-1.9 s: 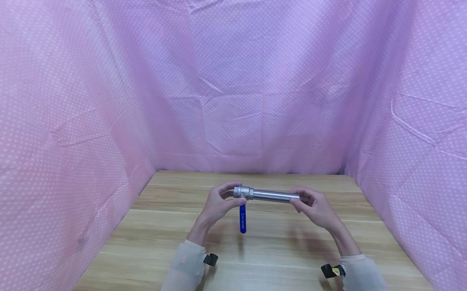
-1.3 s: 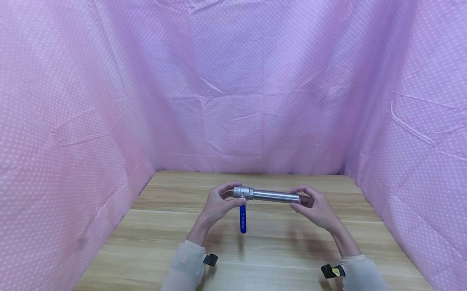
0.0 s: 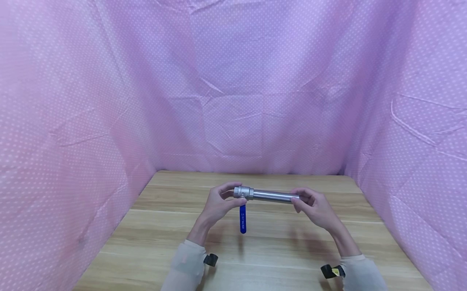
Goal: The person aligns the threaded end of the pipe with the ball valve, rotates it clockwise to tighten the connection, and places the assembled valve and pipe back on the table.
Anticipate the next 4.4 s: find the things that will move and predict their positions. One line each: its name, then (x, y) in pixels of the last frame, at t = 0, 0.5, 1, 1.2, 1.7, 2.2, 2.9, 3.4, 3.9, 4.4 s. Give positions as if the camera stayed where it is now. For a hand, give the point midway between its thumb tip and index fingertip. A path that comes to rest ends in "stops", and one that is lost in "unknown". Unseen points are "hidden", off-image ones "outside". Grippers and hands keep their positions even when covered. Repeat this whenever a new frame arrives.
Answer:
ball valve with blue handle: (243, 194) (243, 193) (243, 194) (243, 194) (243, 194) (244, 198) (243, 206) (244, 210) (244, 213) (245, 215)
threaded steel pipe: (277, 196) (277, 196) (276, 196) (276, 195) (276, 196) (275, 200) (274, 206) (273, 211) (273, 213) (273, 216)
left hand: (242, 194) (242, 194) (242, 195) (242, 195) (242, 195) (242, 199) (242, 209) (244, 214) (245, 217) (245, 220)
right hand: (292, 199) (291, 201) (291, 200) (291, 201) (290, 202) (289, 204) (286, 210) (286, 216) (285, 219) (285, 223)

